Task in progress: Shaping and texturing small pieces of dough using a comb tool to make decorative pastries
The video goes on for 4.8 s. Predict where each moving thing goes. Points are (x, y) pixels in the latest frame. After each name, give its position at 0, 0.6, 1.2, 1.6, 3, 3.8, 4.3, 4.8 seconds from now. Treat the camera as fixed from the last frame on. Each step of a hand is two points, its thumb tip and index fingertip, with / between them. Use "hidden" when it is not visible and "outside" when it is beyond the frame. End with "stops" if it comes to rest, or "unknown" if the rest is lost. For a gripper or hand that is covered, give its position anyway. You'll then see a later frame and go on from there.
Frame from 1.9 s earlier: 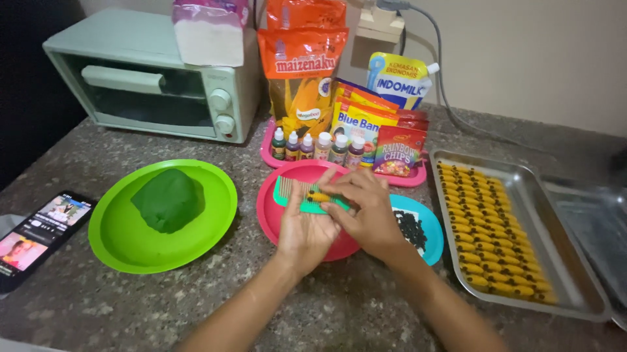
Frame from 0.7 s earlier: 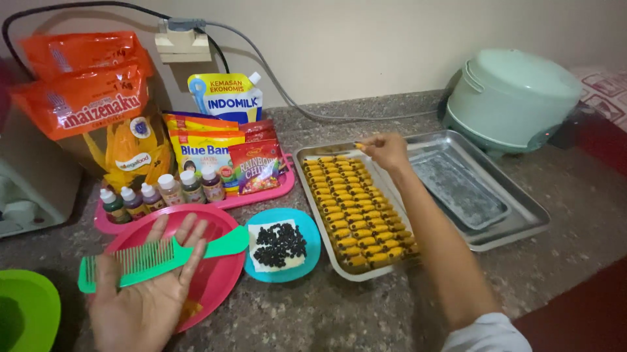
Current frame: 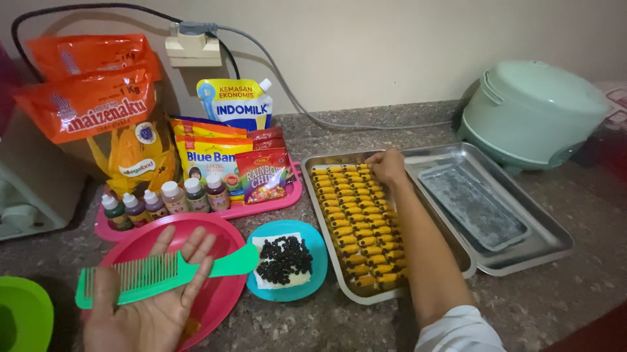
green plastic comb: (170, 273) (157, 269) (108, 268) (120, 263) (156, 268) (138, 270) (162, 274) (131, 288)
small piece of yellow dough: hidden hidden hidden hidden (187, 324) (124, 319) hidden hidden
left hand: (101, 256)/(172, 228) (85, 257)/(156, 223) (22, 279)/(94, 229) (42, 270)/(105, 226) (83, 267)/(145, 231) (70, 270)/(127, 232) (77, 281)/(123, 232) (31, 276)/(94, 228)
right hand: (371, 164)/(367, 166) (382, 147)/(373, 149) (199, 350)/(192, 314) outside/(174, 336) outside/(189, 330) (181, 327)/(127, 321) (115, 274)/(84, 232) (59, 296)/(39, 232)

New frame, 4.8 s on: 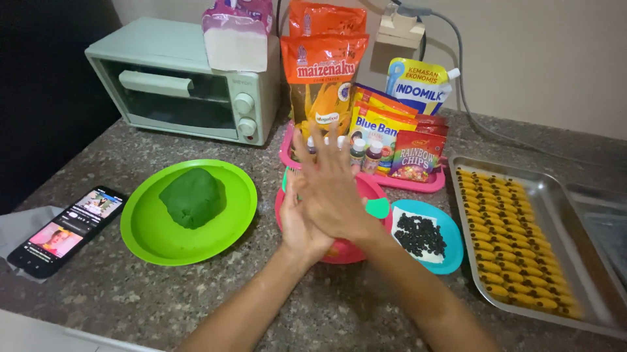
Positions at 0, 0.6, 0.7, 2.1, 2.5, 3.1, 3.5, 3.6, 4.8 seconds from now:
green plastic comb: (335, 196) (324, 187) (328, 186) (329, 189) (326, 192) (317, 186) (316, 188) (315, 189) (327, 196)
small piece of yellow dough: hidden (310, 210) (310, 210) (312, 212) (309, 214) (302, 211) (300, 214) (301, 214) (310, 224)
left hand: (286, 161)/(327, 144) (273, 167)/(322, 150) (274, 167)/(323, 151) (281, 168)/(329, 156) (277, 174)/(322, 159) (264, 172)/(310, 152) (263, 174)/(310, 156) (263, 175)/(310, 156) (282, 172)/(326, 161)
right hand: (291, 182)/(290, 135) (346, 176)/(329, 149) (344, 232)/(334, 216) (355, 269)/(337, 255) (345, 268)/(345, 256) (337, 234)/(340, 235) (338, 225)/(332, 230) (338, 227)/(332, 232) (315, 223)/(307, 222)

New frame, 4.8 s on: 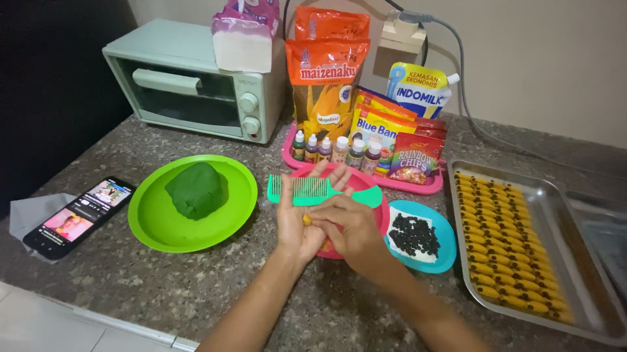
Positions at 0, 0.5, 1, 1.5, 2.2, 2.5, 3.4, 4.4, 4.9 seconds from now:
green plastic comb: (324, 194) (335, 202) (331, 198) (330, 201) (312, 186) (316, 190) (319, 192) (328, 196) (325, 193)
small piece of yellow dough: (307, 220) (328, 228) hidden hidden (298, 206) (302, 210) (305, 211) (316, 220) hidden
left hand: (282, 170)/(325, 161) (310, 181)/(335, 174) (301, 170)/(339, 156) (293, 178)/(331, 162) (262, 171)/(304, 156) (268, 172)/(311, 160) (272, 176)/(315, 160) (287, 179)/(330, 166) (289, 189)/(303, 158)
right hand: (312, 219)/(304, 218) (354, 193)/(341, 165) (349, 176)/(360, 149) (318, 173)/(316, 138) (341, 239)/(336, 237) (335, 228)/(333, 231) (340, 229)/(340, 233) (329, 213)/(320, 203) (351, 210)/(333, 156)

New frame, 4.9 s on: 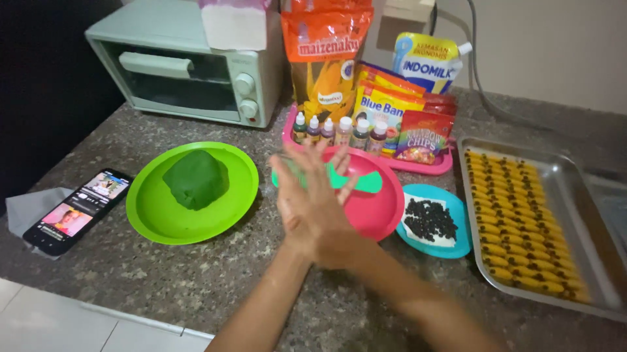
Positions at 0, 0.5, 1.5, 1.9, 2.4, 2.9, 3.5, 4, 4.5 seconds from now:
green plastic comb: (331, 178) (330, 181) (344, 193) (349, 195) (341, 190) (365, 211) (362, 210) (369, 217) (366, 215)
left hand: (292, 175)/(307, 141) (289, 182)/(302, 149) (282, 198)/(299, 152) (295, 179)/(308, 145) (285, 171)/(326, 149) (322, 181)/(371, 163) (330, 187)/(373, 165) (355, 195)/(383, 178) (351, 193)/(383, 173)
right hand: (360, 196)/(339, 138) (297, 184)/(292, 147) (305, 191)/(302, 141) (318, 177)/(310, 130) (336, 170)/(327, 125) (334, 163)/(333, 122) (336, 159)/(334, 126) (366, 141)/(364, 115) (362, 141)/(357, 118)

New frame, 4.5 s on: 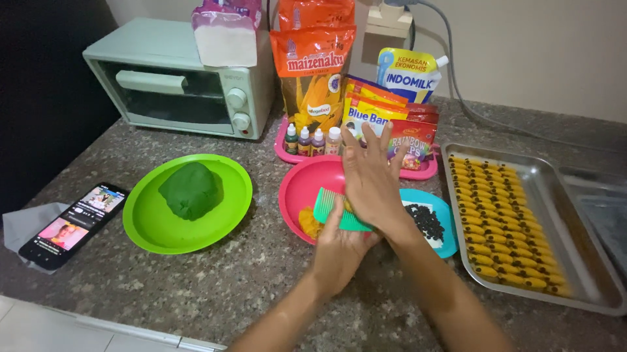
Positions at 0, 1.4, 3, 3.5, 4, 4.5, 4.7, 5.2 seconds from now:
green plastic comb: (355, 218) (338, 204) (340, 202) (340, 203) (343, 201) (342, 202) (345, 204) (344, 208)
small piece of yellow dough: (349, 205) (323, 193) (321, 195) (321, 195) (325, 194) (325, 195) (328, 196) (336, 201)
left hand: (339, 197)/(368, 177) (312, 181)/(336, 174) (305, 183)/(336, 173) (307, 183)/(337, 173) (310, 181)/(341, 171) (310, 182)/(342, 172) (314, 183)/(344, 174) (321, 190)/(351, 181)
right hand: (346, 148)/(342, 127) (321, 196)/(320, 191) unknown

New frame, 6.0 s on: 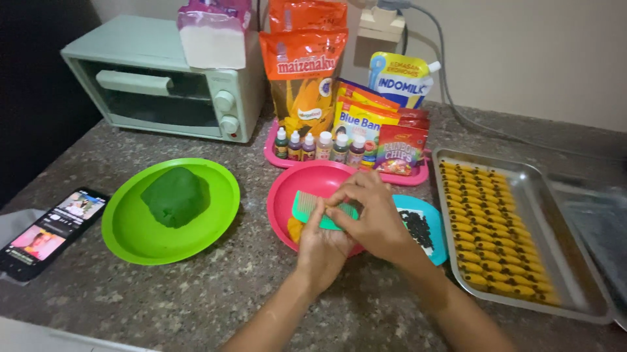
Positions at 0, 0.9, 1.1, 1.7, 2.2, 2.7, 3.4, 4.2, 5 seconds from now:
green plastic comb: (333, 216) (347, 217) (346, 217) (347, 217) (346, 216) (346, 219) (344, 222) (335, 214) (334, 214)
right hand: (329, 213)/(330, 204) (434, 229)/(429, 225) (432, 233)/(428, 229) (427, 234)/(427, 237) (431, 225)/(430, 231) (393, 206)/(390, 201) (333, 209)/(331, 207) (339, 212)/(340, 206) (334, 213)/(334, 204)

